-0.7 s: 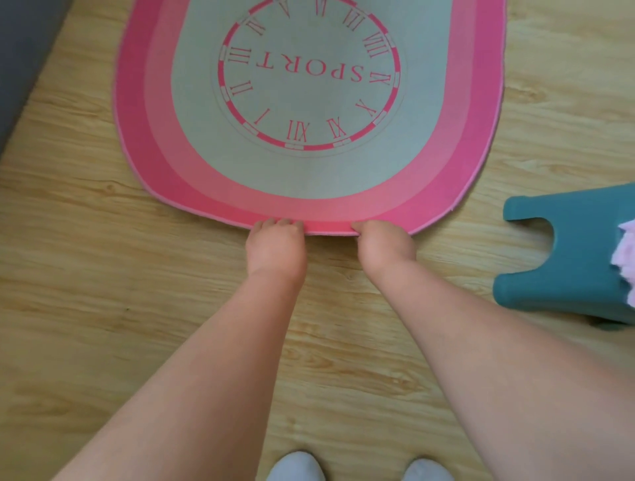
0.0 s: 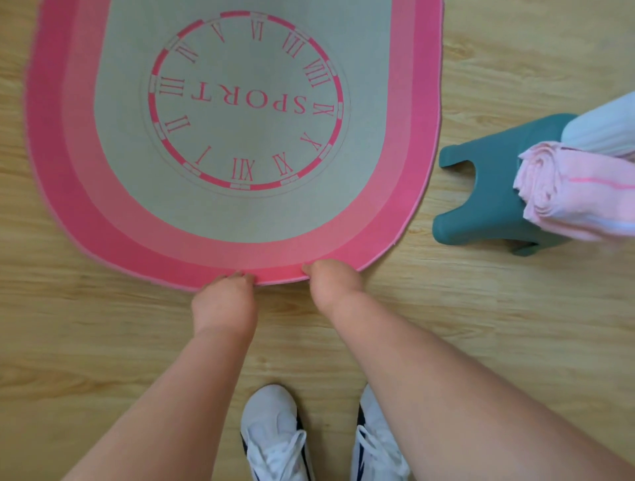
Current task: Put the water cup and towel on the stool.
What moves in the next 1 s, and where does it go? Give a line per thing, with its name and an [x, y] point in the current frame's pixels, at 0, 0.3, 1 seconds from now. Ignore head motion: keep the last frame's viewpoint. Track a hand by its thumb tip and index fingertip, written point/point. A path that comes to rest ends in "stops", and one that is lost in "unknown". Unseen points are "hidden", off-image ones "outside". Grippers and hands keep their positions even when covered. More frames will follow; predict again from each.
pink and grey oval sport mat: [246, 100] [243, 127] [239, 145]
left hand: [234, 287]/[252, 269] [232, 317]/[249, 301] [231, 366]/[247, 331]
right hand: [317, 271]/[309, 271] [311, 295]/[310, 296] [328, 336]/[312, 324]

